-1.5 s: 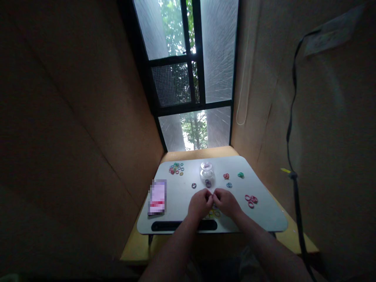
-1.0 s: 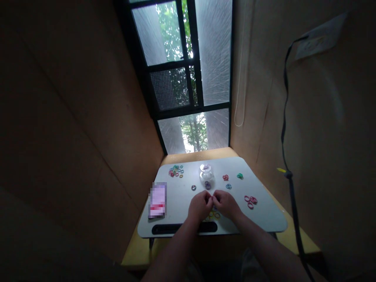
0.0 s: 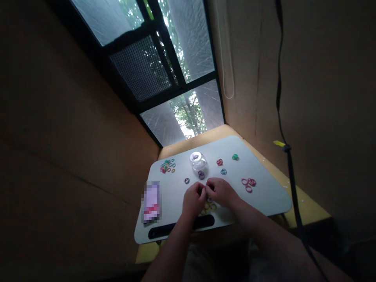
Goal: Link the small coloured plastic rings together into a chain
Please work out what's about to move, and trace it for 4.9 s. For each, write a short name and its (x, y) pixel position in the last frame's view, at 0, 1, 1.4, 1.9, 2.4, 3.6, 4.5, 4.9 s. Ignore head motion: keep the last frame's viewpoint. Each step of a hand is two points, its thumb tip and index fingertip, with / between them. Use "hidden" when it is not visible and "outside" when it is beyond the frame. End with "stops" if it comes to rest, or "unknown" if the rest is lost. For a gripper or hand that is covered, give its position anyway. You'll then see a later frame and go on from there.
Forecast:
purple plastic ring chain: (204, 187) (200, 200) (201, 202) (201, 200) (203, 203) (204, 190) (191, 196) (193, 196)
left hand: (205, 189)/(205, 192) (199, 199)/(201, 198) (202, 209)/(204, 206) (201, 208)/(204, 201) (205, 212)/(207, 212) (201, 192)/(202, 191) (191, 198)/(192, 195) (193, 200)/(194, 196)
right hand: (207, 187)/(209, 191) (208, 187)/(210, 191) (209, 186)/(209, 190) (210, 191)/(212, 194) (211, 190)/(212, 193) (209, 192)/(206, 189) (220, 172)/(217, 173) (216, 199)/(214, 196)

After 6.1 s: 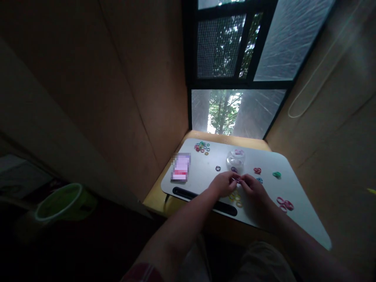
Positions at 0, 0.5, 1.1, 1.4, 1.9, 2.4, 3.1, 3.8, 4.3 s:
left hand: (236, 181)/(241, 177) (234, 181)/(237, 178) (236, 180)/(233, 180) (233, 180)/(233, 180) (233, 180)/(232, 181) (232, 181)/(233, 180) (233, 181)/(235, 181) (233, 180)/(233, 180) (233, 180)/(232, 180)

